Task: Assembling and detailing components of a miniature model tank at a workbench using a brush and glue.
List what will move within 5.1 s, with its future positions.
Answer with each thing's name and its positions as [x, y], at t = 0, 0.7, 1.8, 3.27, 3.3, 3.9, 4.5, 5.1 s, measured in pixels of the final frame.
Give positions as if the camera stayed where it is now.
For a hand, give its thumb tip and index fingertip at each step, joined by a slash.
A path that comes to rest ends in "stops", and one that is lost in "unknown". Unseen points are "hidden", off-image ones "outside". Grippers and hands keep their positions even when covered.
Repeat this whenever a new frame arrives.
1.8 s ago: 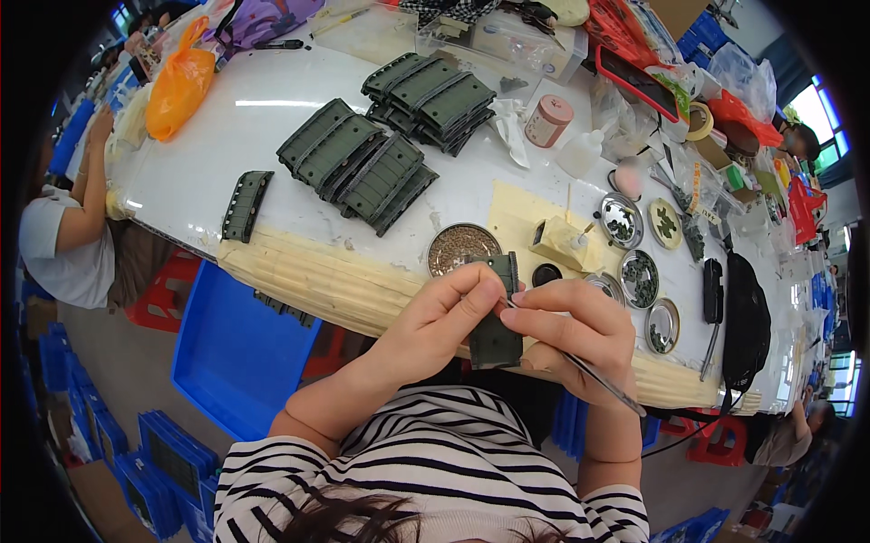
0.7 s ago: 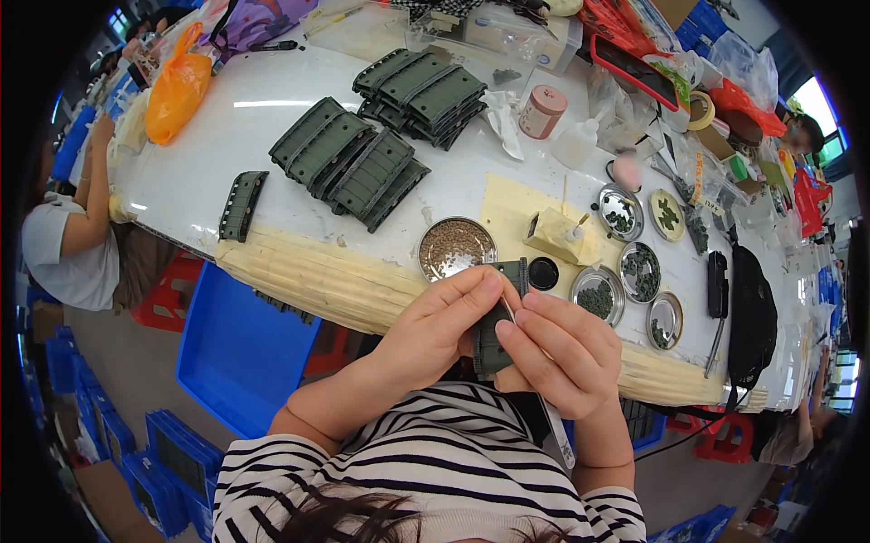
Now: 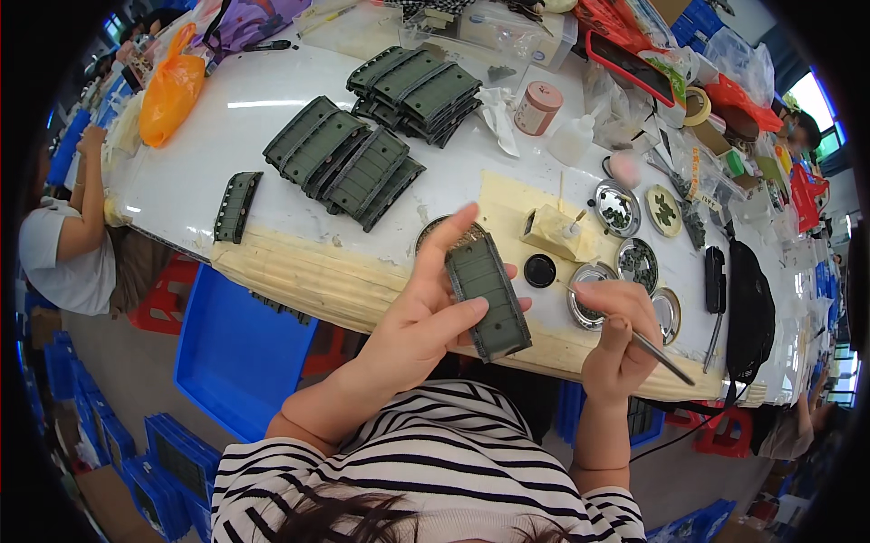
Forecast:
green model tank hull panel: [487, 296] [456, 286] [460, 277] [475, 279] [474, 279] [498, 255] [518, 230] [520, 230]
metal tweezers: [633, 335] [599, 296] [615, 357] [579, 376] [579, 377] [608, 424] [593, 428] [592, 428]
left hand: [488, 298]/[491, 231] [454, 280]/[459, 241] [450, 267]/[466, 235] [466, 269]/[484, 243] [466, 269]/[485, 243] [417, 209]/[496, 229] [449, 183]/[523, 219] [454, 184]/[524, 218]
right hand: [600, 308]/[585, 292] [565, 276]/[558, 272] [598, 348]/[562, 326] [534, 373]/[528, 341] [533, 375]/[529, 341] [590, 434]/[569, 390] [561, 454]/[553, 385] [538, 458]/[546, 384]

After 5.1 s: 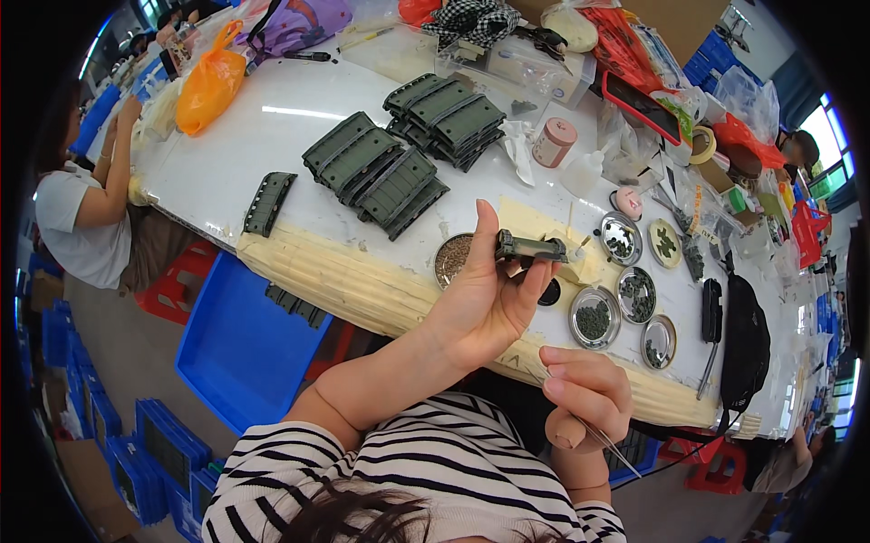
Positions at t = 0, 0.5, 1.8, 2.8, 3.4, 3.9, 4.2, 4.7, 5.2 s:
green model tank hull panel: [530, 248] [527, 276] [506, 289] [510, 292] [508, 292] [509, 293] [509, 294] [518, 268] [537, 359]
metal tweezers: [587, 424] [616, 409] [584, 407] [584, 407] [580, 407] [581, 409] [585, 407] [629, 337] [624, 348]
left hand: [476, 204]/[535, 239] [480, 220]/[522, 230] [484, 263]/[501, 224] [492, 263]/[514, 228] [491, 263]/[514, 227] unknown
right hand: [536, 450]/[546, 381] [580, 440]/[582, 366] [529, 407]/[551, 357] [527, 411]/[549, 360] [518, 405]/[544, 359] [521, 412]/[545, 361] [543, 409]/[557, 361] [597, 304]/[603, 301] [569, 331]/[602, 336]

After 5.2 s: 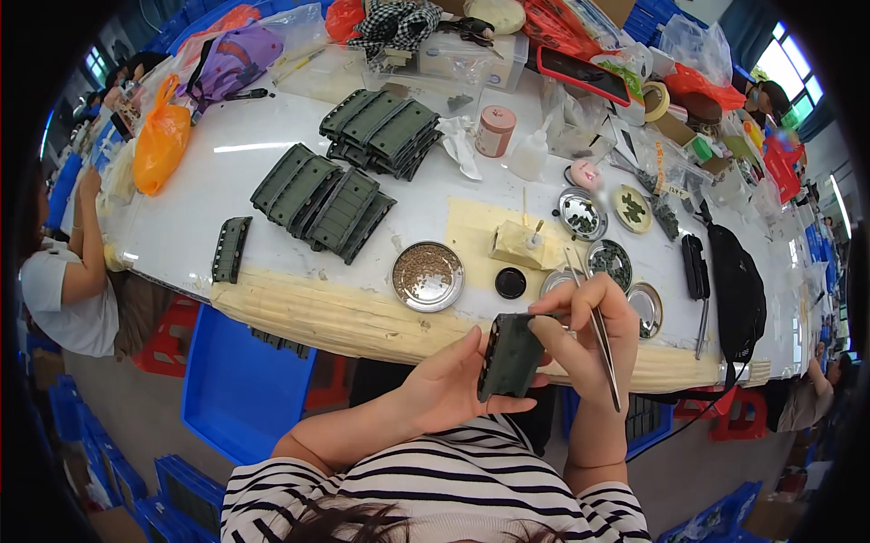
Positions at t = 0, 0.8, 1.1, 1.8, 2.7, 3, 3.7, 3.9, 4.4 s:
green model tank hull panel: [510, 356] [497, 344] [493, 339] [496, 342] [468, 341] [477, 337] [475, 340] [478, 339] [497, 326]
metal tweezers: [597, 330] [570, 257] [607, 281] [594, 305] [649, 290] [651, 282] [628, 265] [645, 306] [580, 367]
thin glue applicator needle: [538, 228] [540, 230] [561, 236] [543, 283] [546, 242] stops
right hand: [534, 323]/[571, 321] [543, 231]/[552, 224] [572, 230]/[587, 228] [542, 276]/[562, 268] [637, 254]/[630, 242] [623, 274]/[619, 268] [608, 253]/[607, 256] [607, 289]/[608, 278] [524, 362]/[529, 331]

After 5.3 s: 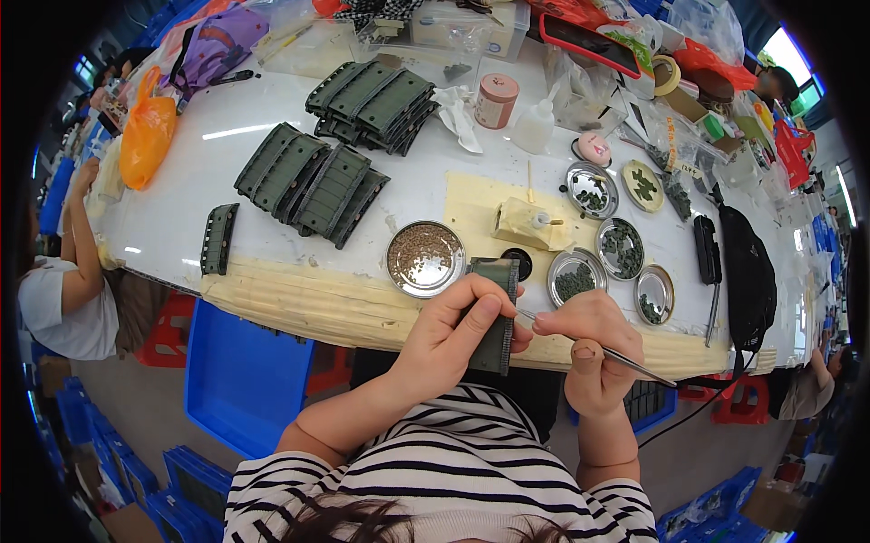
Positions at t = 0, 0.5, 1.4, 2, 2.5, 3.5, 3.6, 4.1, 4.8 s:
green model tank hull panel: [492, 315] [491, 308] [489, 307] [497, 330] [490, 324] [478, 331] [478, 331] [475, 338] [472, 341]
metal tweezers: [597, 348] [549, 371] [554, 372] [583, 349] [596, 376] [568, 383] [569, 382] [578, 378] [577, 379]
left hand: [490, 298]/[510, 306] [439, 262]/[512, 288] [439, 270]/[506, 296] [490, 293]/[495, 339] [491, 302]/[491, 252] [491, 334]/[499, 306] [490, 334]/[498, 306] [482, 331]/[502, 310] [484, 333]/[504, 310]
right hand: [563, 340]/[546, 318] [498, 378]/[505, 331] [506, 366]/[506, 337] [546, 345]/[529, 326] [541, 384]/[544, 345] [517, 388]/[526, 343] [519, 391]/[528, 342] [528, 384]/[536, 339] [525, 386]/[533, 343]

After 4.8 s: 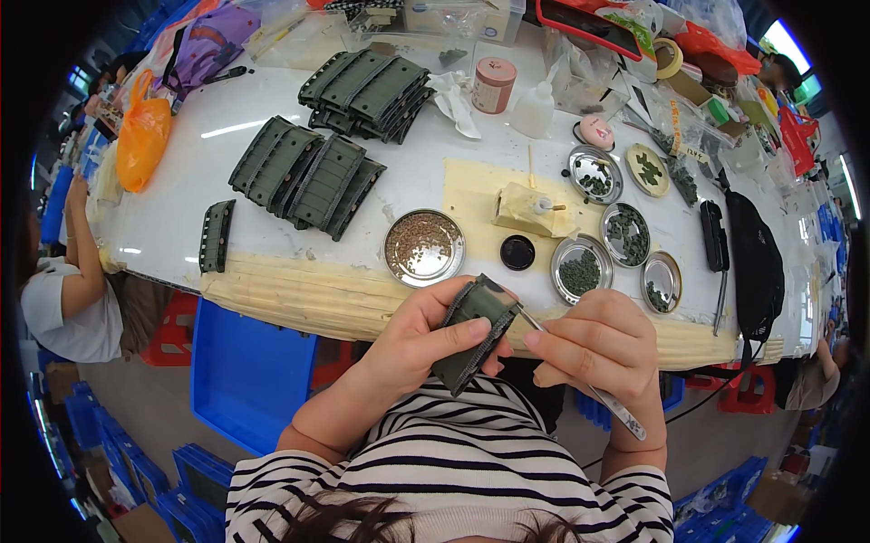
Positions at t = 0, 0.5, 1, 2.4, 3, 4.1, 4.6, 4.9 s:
green model tank hull panel: [473, 333] [477, 326] [481, 325] [510, 347] [517, 318] [527, 295] stops
metal tweezers: [582, 372] [696, 295] [685, 301] [611, 340] [567, 379] [548, 395] [536, 396] [537, 402]
left hand: [485, 324]/[506, 299] [483, 319]/[496, 294] [491, 316]/[490, 248] [502, 303]/[510, 350] [506, 336]/[520, 259] [544, 366]/[480, 250] [550, 358]/[478, 252] [547, 357]/[484, 257]
right hand: [529, 379]/[536, 334] [672, 279]/[667, 276] [664, 291]/[661, 287] [558, 355]/[550, 332] [514, 387]/[524, 340] [531, 373]/[521, 330] [525, 377]/[514, 331] [531, 386]/[517, 335]

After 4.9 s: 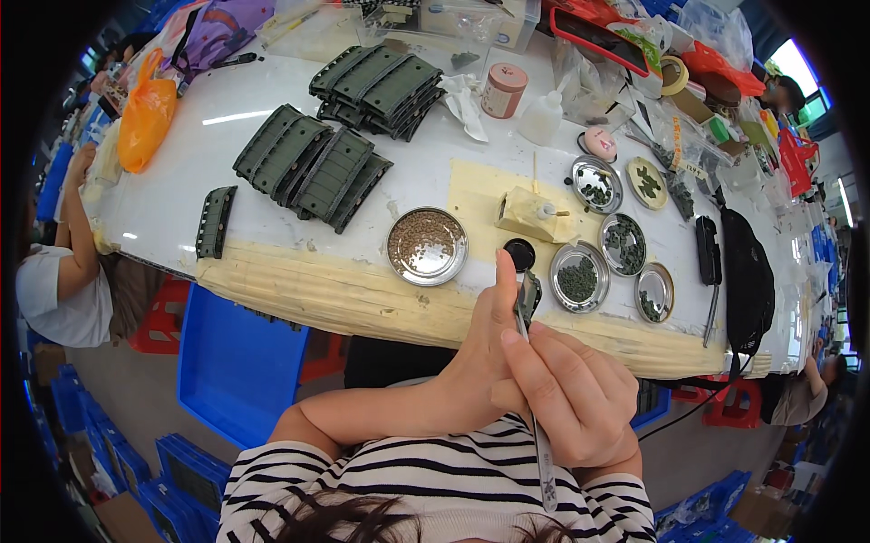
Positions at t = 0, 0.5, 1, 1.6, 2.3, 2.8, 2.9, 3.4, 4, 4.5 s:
green model tank hull panel: [529, 299] [530, 296] [529, 299] [502, 306] [486, 312] [486, 321] [486, 322] [483, 324] [476, 329] [480, 336]
metal tweezers: [536, 402] [538, 407] [539, 411] [652, 393] [628, 311] [626, 317] [626, 317] [634, 297] [604, 247] [599, 292]
thin glue applicator needle: [560, 213] [560, 213] [560, 213] [560, 213] [560, 213] [560, 213] [560, 213] [560, 213] [562, 209] [538, 276]
left hand: [542, 359]/[487, 257] [548, 370]/[485, 254] [550, 363]/[491, 252] [515, 323]/[522, 268] [459, 292]/[515, 284] [445, 273]/[524, 297] [446, 275]/[525, 298] [435, 267]/[520, 299] [458, 261]/[497, 298] [464, 268]/[516, 301]
right hand: [529, 386]/[519, 335] [530, 384]/[522, 338] [536, 384]/[523, 339] [604, 404]/[624, 357] [590, 286]/[595, 283] [591, 291]/[594, 289] [592, 292]/[595, 289] [602, 269]/[600, 261] [576, 215]/[585, 204] [555, 267]/[553, 261]

